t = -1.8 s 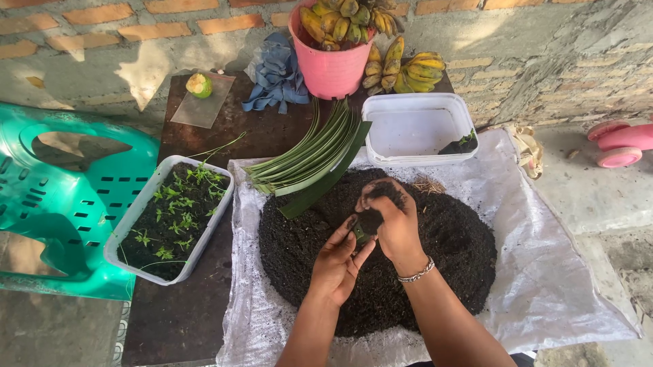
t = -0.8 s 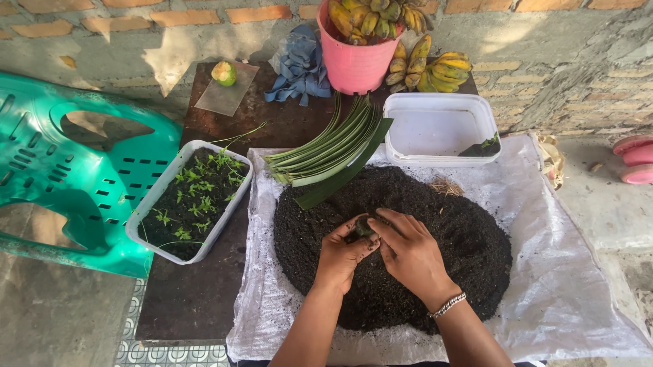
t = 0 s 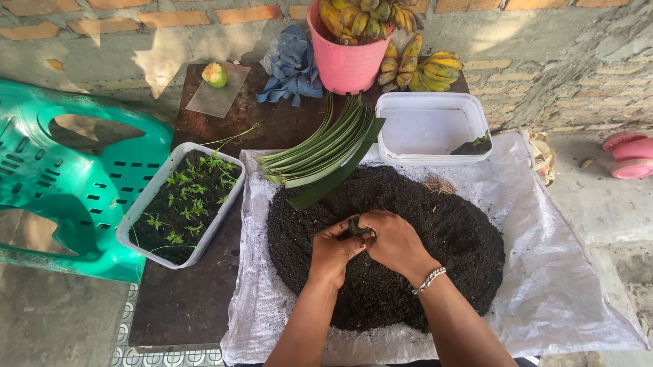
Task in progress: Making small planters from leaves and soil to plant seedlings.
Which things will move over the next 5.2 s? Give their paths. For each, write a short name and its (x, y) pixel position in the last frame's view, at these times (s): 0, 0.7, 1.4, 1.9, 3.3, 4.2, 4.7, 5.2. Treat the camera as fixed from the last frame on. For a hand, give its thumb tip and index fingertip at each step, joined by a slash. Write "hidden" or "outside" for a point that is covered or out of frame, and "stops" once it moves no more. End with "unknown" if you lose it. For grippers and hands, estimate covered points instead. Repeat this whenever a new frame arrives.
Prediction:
small rolled leaf planter: (356, 226) (355, 230) (328, 232) (286, 231) (343, 232) (338, 234) (317, 231) (285, 232)
left hand: (362, 239)/(360, 219) (360, 239)/(359, 226) (335, 241)/(329, 223) (291, 240)/(285, 223) (344, 242)/(345, 225) (338, 244)/(340, 232) (316, 241)/(318, 226) (288, 241)/(287, 228)
right hand: (369, 239)/(365, 230) (368, 239)/(364, 233) (361, 204)/(358, 191) (301, 197)/(299, 194) (360, 229)/(347, 226) (348, 236)/(339, 231) (316, 206)/(299, 186) (228, 185)/(224, 179)

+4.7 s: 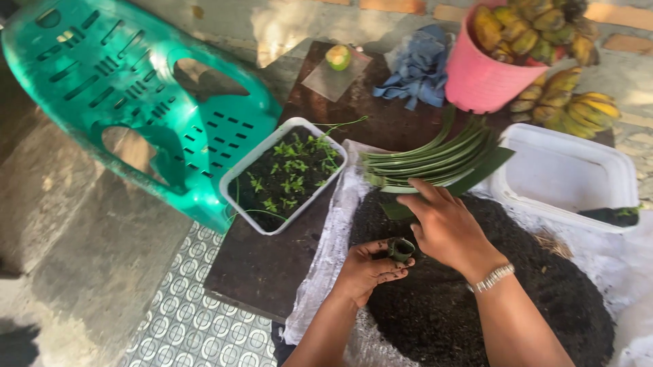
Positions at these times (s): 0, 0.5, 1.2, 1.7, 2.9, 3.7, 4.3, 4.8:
small rolled leaf planter: (401, 251) (366, 238) (364, 235) (363, 235) (445, 276) (439, 268) (449, 274) (448, 280)
small green seedling: hidden hidden hidden (317, 162) (445, 271) (448, 261) (453, 261) (458, 268)
left hand: (399, 261)/(402, 245) (366, 249)/(367, 235) (365, 246)/(366, 231) (364, 246)/(365, 231) (442, 286)/(448, 266) (442, 279)/(446, 267) (449, 288)/(450, 267) (444, 294)/(450, 273)
right hand: (416, 227)/(404, 201) (322, 173)/(321, 166) (317, 171)/(317, 168) (321, 168)/(321, 162) (487, 287)/(485, 257) (462, 287)/(458, 271) (491, 277)/(491, 271) (502, 290)/(472, 264)

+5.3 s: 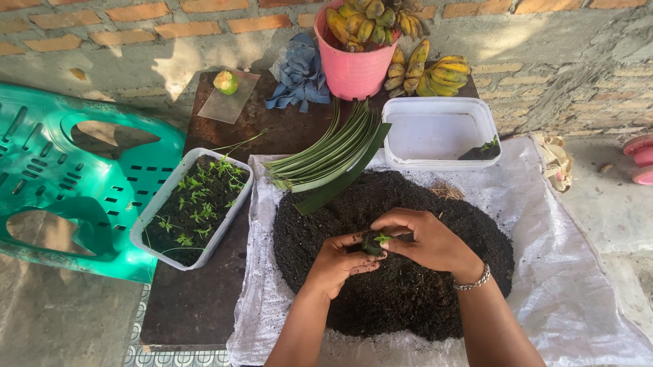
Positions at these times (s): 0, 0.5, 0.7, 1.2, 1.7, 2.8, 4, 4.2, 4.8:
small rolled leaf planter: (373, 246) (368, 237) (365, 235) (364, 236) (364, 236) (359, 232) (363, 232) (366, 232) (387, 242)
small green seedling: (382, 239) (371, 224) (374, 224) (372, 225) (374, 222) (362, 218) (371, 218) (373, 219) (392, 232)
left hand: (373, 253)/(375, 238) (368, 247)/(370, 233) (368, 247)/(368, 230) (369, 249)/(366, 230) (366, 247)/(367, 230) (363, 244)/(363, 230) (366, 246)/(366, 227) (368, 245)/(366, 224) (378, 252)/(387, 239)
right hand: (384, 245)/(374, 229) (382, 238)/(380, 219) (368, 237)/(378, 222) (368, 232)/(372, 225) (371, 229)/(373, 225) (396, 246)/(393, 243) (396, 250)/(368, 224) (397, 251)/(375, 223) (385, 252)/(385, 227)

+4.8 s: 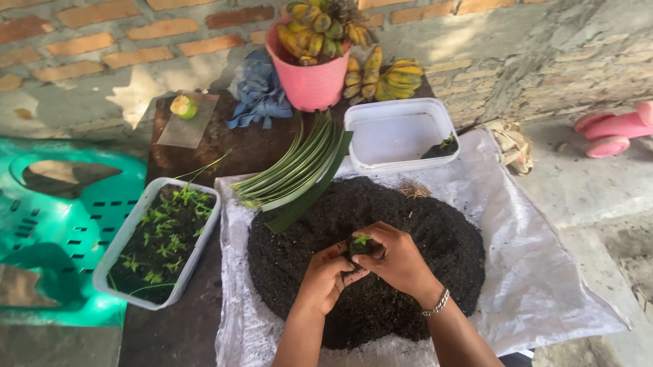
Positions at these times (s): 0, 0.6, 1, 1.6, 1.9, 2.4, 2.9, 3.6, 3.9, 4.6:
small rolled leaf planter: (359, 248) (373, 225) (425, 118) (438, 147) (436, 146) (438, 140) stops
small green seedling: (361, 239) (380, 209) (431, 104) (436, 113) (439, 118) (443, 126) stops
wide green leaf strip: (319, 188) (319, 188) (319, 188) (319, 188) (319, 188) (319, 188) (309, 191) (352, 251) (342, 250) (366, 239)
left hand: (352, 259)/(360, 245) (344, 227)/(361, 230) (357, 252)/(362, 243) (366, 275)/(364, 257) (365, 275)/(364, 255) (356, 263)/(363, 251) (320, 265)/(333, 234) (316, 225)/(326, 215) (313, 225)/(324, 195) (327, 234)/(325, 252)
right hand: (357, 259)/(354, 234) (367, 235)/(368, 225) (416, 126)/(421, 111) (433, 147)/(437, 134) (430, 148)/(432, 133) (375, 187)/(375, 182) (331, 176)/(330, 174) (374, 274)/(380, 220) (364, 302)/(356, 294) (353, 282)/(341, 278)

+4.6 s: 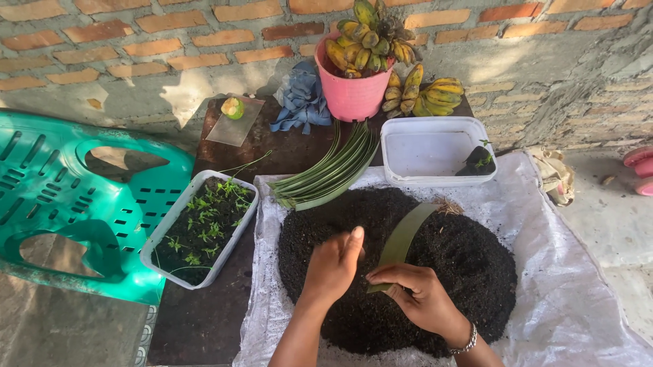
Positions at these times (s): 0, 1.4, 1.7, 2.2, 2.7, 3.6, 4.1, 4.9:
wide green leaf strip: (400, 243) (389, 266) (400, 256) (390, 265) (381, 241) (381, 269) (379, 235) (343, 262)
left hand: (359, 236)/(355, 254) (374, 276)/(391, 281) (387, 263)/(394, 250) (378, 263)/(371, 245) (373, 252)/(367, 239) (366, 269)/(385, 271) (368, 251)/(383, 246) (354, 268)/(350, 249)
right hand: (383, 285)/(371, 279) (394, 258)/(383, 245) (400, 265)/(391, 260) (375, 274)/(368, 262) (374, 273)/(368, 266) (397, 248)/(384, 254) (373, 260)/(365, 249) (376, 270)/(366, 271)

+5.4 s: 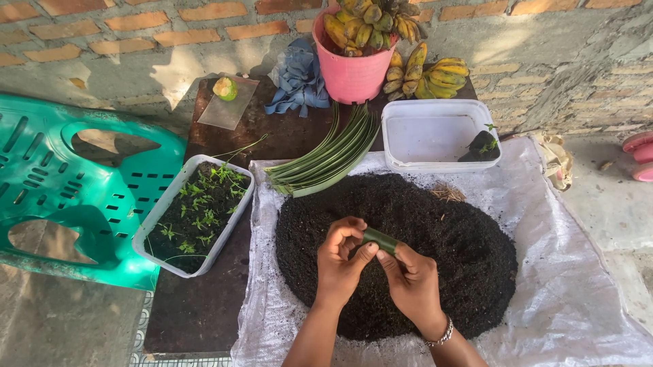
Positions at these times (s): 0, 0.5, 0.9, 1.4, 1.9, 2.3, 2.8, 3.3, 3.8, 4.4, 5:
wide green leaf strip: (380, 242) (381, 240) (380, 241) (398, 255) (407, 253) (400, 251) (401, 248) (374, 240) (389, 242) (380, 231) (378, 230)
left hand: (374, 246)/(365, 236) (373, 249)/(368, 245) (381, 251)/(366, 219) (385, 251)/(379, 233) (397, 263)/(384, 223) (380, 250)/(376, 223) (394, 261)/(376, 222) (370, 246)/(352, 221) (388, 248)/(368, 220) (381, 238)/(360, 209) (380, 241)/(355, 206)
right hand: (380, 253)/(377, 239) (389, 251)/(397, 237) (389, 253)/(400, 236) (375, 275)/(389, 225) (380, 247)/(394, 248) (391, 235)/(390, 243) (379, 248)/(388, 244) (421, 216)/(399, 216) (456, 193)/(457, 189) (422, 226)/(417, 214) (393, 246)/(391, 235)

